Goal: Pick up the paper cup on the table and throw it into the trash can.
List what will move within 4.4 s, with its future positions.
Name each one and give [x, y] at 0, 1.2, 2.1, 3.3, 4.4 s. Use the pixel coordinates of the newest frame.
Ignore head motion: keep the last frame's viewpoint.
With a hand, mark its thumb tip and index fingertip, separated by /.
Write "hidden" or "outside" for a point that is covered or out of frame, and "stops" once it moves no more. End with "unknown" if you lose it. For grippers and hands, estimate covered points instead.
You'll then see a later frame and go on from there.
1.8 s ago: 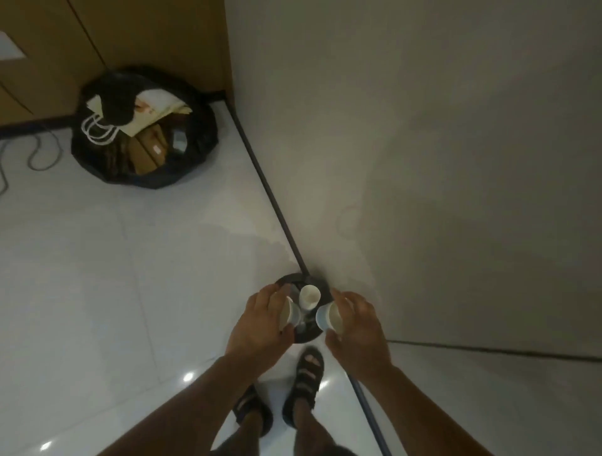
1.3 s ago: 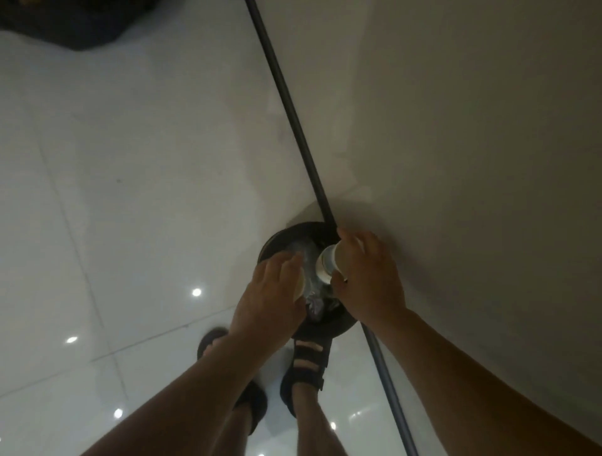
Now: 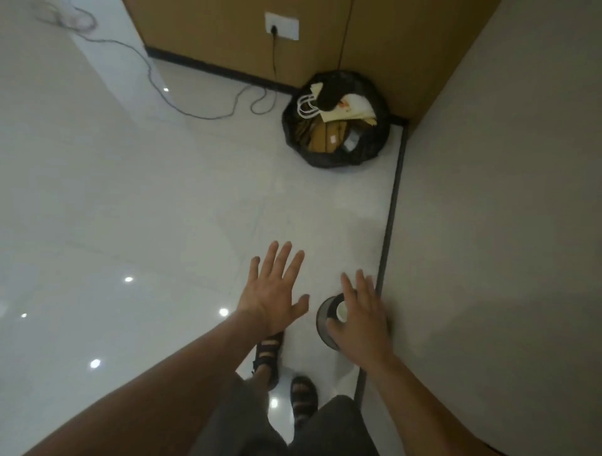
right hand: [324, 315]/[345, 271] outside unknown

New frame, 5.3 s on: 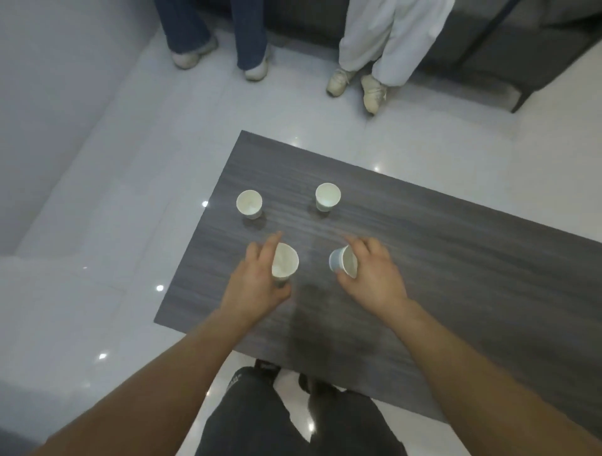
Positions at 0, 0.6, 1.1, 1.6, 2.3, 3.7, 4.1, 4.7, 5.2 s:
white and blue paper cup: [343, 261] outside outside hidden hidden outside outside outside outside
white and blue paper cup: [284, 262] [477, 395] outside hidden hidden outside outside outside outside
left hand: [290, 285]/[279, 235] outside/[528, 407] outside unknown
right hand: [340, 269]/[346, 234] outside outside unknown

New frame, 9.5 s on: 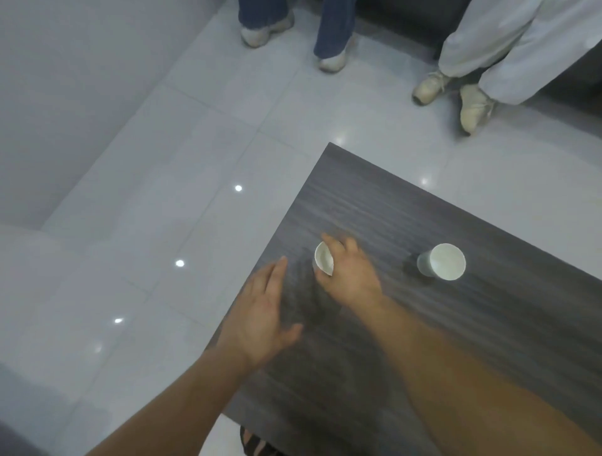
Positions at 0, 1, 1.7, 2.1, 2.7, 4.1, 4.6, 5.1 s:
white and blue paper cup: [325, 259] [366, 331] hidden hidden hidden hidden hidden outside
white and blue paper cup: [442, 262] [420, 331] hidden hidden hidden hidden hidden outside
left hand: [306, 322]/[283, 255] [388, 362]/[373, 289] unknown
right hand: [315, 267]/[325, 231] [406, 343]/[433, 294] unknown

